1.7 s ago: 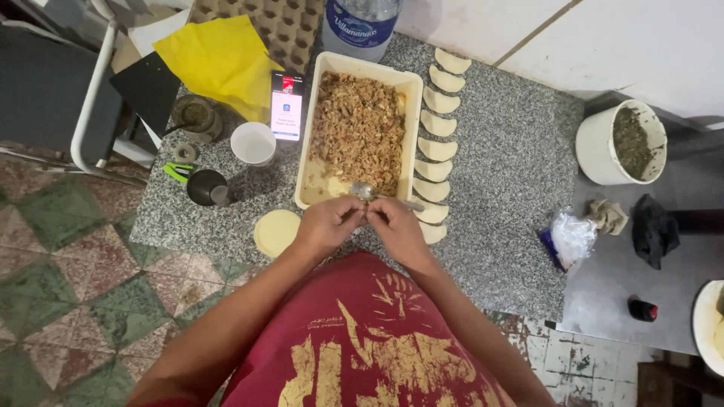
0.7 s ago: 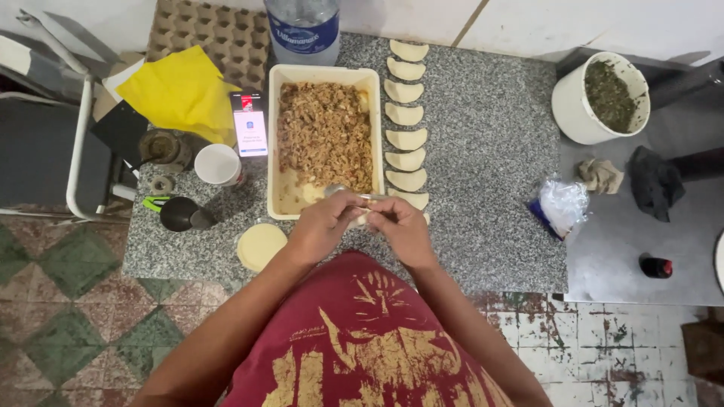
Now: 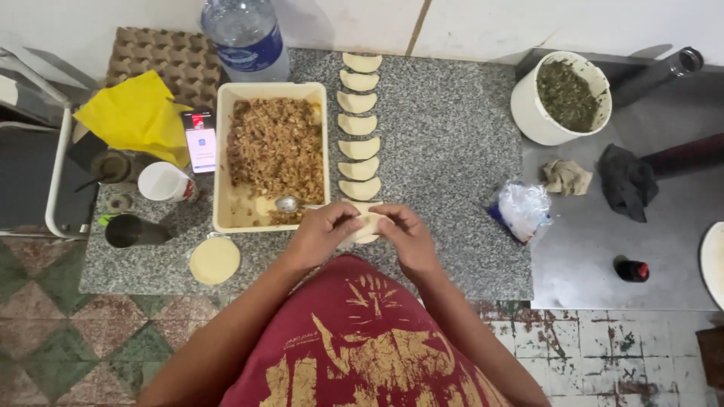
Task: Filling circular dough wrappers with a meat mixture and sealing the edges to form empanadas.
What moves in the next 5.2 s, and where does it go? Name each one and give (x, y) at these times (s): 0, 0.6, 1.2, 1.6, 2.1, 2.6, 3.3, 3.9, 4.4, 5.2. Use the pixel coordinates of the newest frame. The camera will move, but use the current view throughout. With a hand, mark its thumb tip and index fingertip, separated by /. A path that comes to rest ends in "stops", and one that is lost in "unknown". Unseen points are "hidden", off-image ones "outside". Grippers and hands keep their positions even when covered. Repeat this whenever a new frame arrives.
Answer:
folded empanada: (366, 223) (409, 228) (429, 221) (427, 216) (428, 215) (426, 227) (404, 245) (374, 263) (365, 256) (369, 255)
left hand: (362, 220)/(360, 215) (411, 223)/(406, 217) (414, 214)/(417, 209) (412, 214)/(411, 207) (416, 218)/(411, 202) (420, 226)/(416, 215) (400, 238)/(398, 235) (376, 265)/(377, 257) (351, 254)/(345, 246) (355, 246)/(356, 231)
right hand: (380, 219)/(376, 211) (418, 223)/(411, 222) (438, 216)/(433, 218) (439, 210)/(432, 211) (443, 211)/(437, 212) (433, 223)/(435, 227) (411, 243)/(404, 239) (385, 273)/(373, 257) (385, 256)/(381, 247) (390, 256)/(385, 247)

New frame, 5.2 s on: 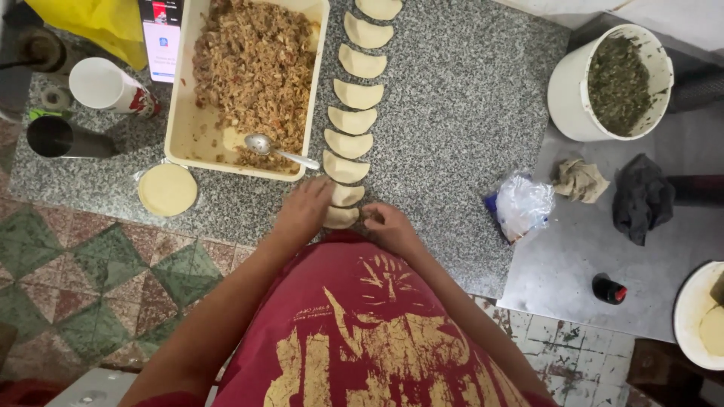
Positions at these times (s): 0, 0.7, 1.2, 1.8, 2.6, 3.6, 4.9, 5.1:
round dough wrapper: (167, 189) (167, 189) (167, 189) (167, 189) (167, 189) (173, 177) (76, 197) (127, 192)
left hand: (329, 204)/(333, 189) (318, 217)/(321, 199) (213, 221)/(211, 208) (187, 213)/(186, 200) (196, 198)/(194, 190) (194, 191)/(193, 183) (59, 195)/(50, 193) (116, 197)/(113, 189)
right hand: (363, 226)/(361, 213) (392, 244)/(393, 230) (353, 253)/(353, 242) (284, 249)/(283, 237) (258, 247)/(256, 231) (139, 176)/(138, 169) (156, 226)/(166, 190) (132, 210)/(145, 168)

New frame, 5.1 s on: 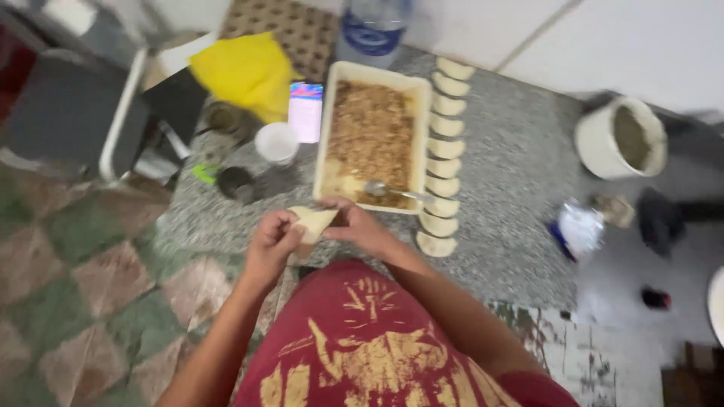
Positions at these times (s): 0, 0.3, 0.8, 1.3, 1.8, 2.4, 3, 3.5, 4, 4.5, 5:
round dough wrapper: (311, 223) (376, 229) (512, 242) (627, 252) (631, 264) (602, 259) (634, 327) (619, 287) (441, 240) (315, 211) (307, 208)
metal spoon: (395, 192) (395, 192) (395, 192) (395, 192) (395, 192) (395, 192) (395, 192) (395, 192) (395, 192) (377, 178) (393, 189)
clear plastic separator film: hidden hidden hidden (625, 227) (612, 257) (607, 244) (592, 226) hidden hidden hidden hidden
left hand: (299, 228)/(294, 222) (355, 220)/(352, 215) (512, 224)/(511, 220) (621, 253)/(622, 252) (639, 243)/(627, 247) (608, 236)/(604, 238) (592, 255)/(588, 243) (581, 249)/(581, 246) (429, 224)/(445, 219) (297, 193)/(320, 184) (290, 190)/(311, 183)
right hand: (318, 236)/(318, 203) (384, 232)/(386, 222) (513, 256)/(513, 249) (628, 248)/(615, 243) (637, 264)/(638, 251) (619, 266)/(612, 258) (647, 342)/(647, 331) (622, 299)/(624, 278) (476, 215)/(468, 197) (406, 187)/(400, 192) (418, 198)/(404, 198)

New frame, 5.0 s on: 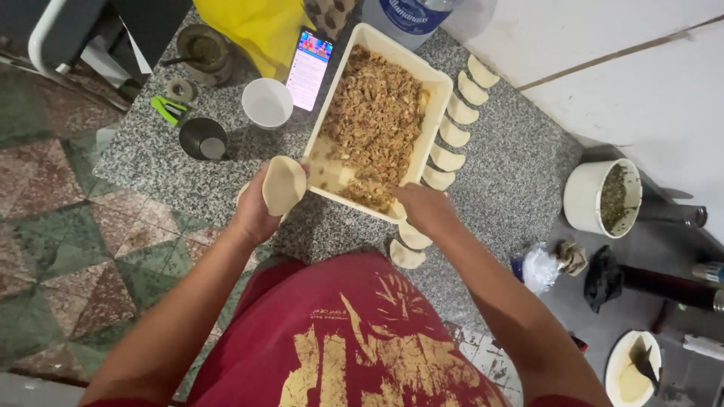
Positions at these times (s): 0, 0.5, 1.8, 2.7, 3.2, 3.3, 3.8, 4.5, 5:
round dough wrapper: (284, 185) (285, 187) (269, 185) (331, 135) (294, 166) (288, 173) (266, 182) (256, 191) (276, 177)
metal spoon: (382, 187) (376, 192) (340, 181) (355, 152) (396, 198) (392, 206) (337, 181) (329, 180) (343, 169)
left hand: (269, 161)/(296, 159) (271, 162)/(298, 163) (263, 162)/(287, 153) (306, 103)/(343, 99) (263, 140)/(303, 135) (258, 150)/(297, 144) (236, 158)/(273, 151) (222, 168)/(262, 159) (242, 155)/(280, 146)
right hand: (405, 205)/(390, 199) (394, 203)/(384, 197) (360, 188)/(354, 181) (378, 207)/(365, 181) (410, 207)/(402, 203) (405, 213)/(397, 209) (352, 189)/(344, 182) (351, 190)/(341, 182) (371, 188)/(363, 175)

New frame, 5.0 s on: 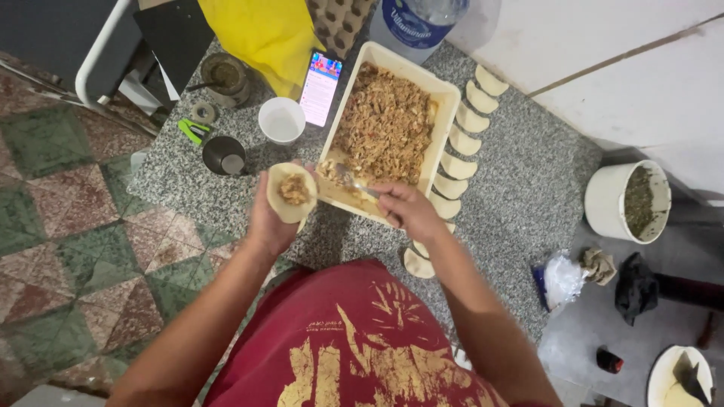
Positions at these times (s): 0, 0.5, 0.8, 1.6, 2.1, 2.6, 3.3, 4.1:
round dough wrapper: (292, 191) (345, 148) (347, 145) (352, 156) (347, 162) (299, 183) (292, 189) (288, 196)
metal spoon: (354, 181) (359, 163) (365, 166) (365, 169) (372, 169) (382, 206) (377, 188) (374, 106)
left hand: (260, 171)/(295, 162) (315, 119)/(346, 110) (314, 119)/(347, 107) (318, 124)/(360, 116) (317, 128)/(358, 124) (269, 158)/(306, 151) (265, 165)/(300, 158) (258, 171)/(295, 164)
right hand: (383, 199)/(374, 186) (387, 217)/(370, 195) (384, 221)/(375, 191) (388, 214)/(377, 186) (398, 209)/(387, 186) (403, 219)/(396, 211) (393, 209)/(380, 199) (396, 143)/(385, 130)

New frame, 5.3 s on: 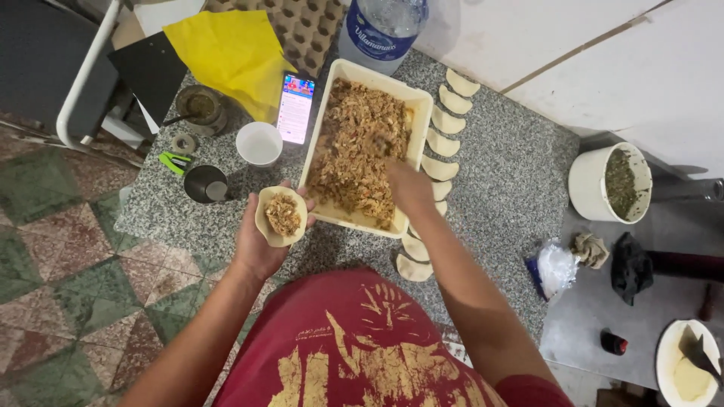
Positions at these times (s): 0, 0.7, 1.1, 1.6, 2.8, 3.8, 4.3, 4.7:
round dough wrapper: (281, 216) (283, 213) (280, 223) (262, 233) (284, 218) (346, 214) (385, 216) (406, 221)
metal spoon: (385, 153) (369, 212) (335, 139) (372, 150) (377, 214) hidden hidden hidden
left hand: (249, 193)/(287, 182) (252, 190)/(288, 180) (249, 199)/(287, 186) (228, 214)/(266, 200) (256, 194)/(291, 184) (322, 180)/(365, 185) (374, 205)/(380, 192) (394, 218)/(402, 206)
right hand: (390, 177)/(386, 170) (386, 221)/(367, 212) (362, 150)/(354, 151) (401, 151)/(399, 164) (390, 226)/(381, 218) (372, 207)/(368, 204) (398, 225)/(399, 218) (398, 215)/(400, 209)

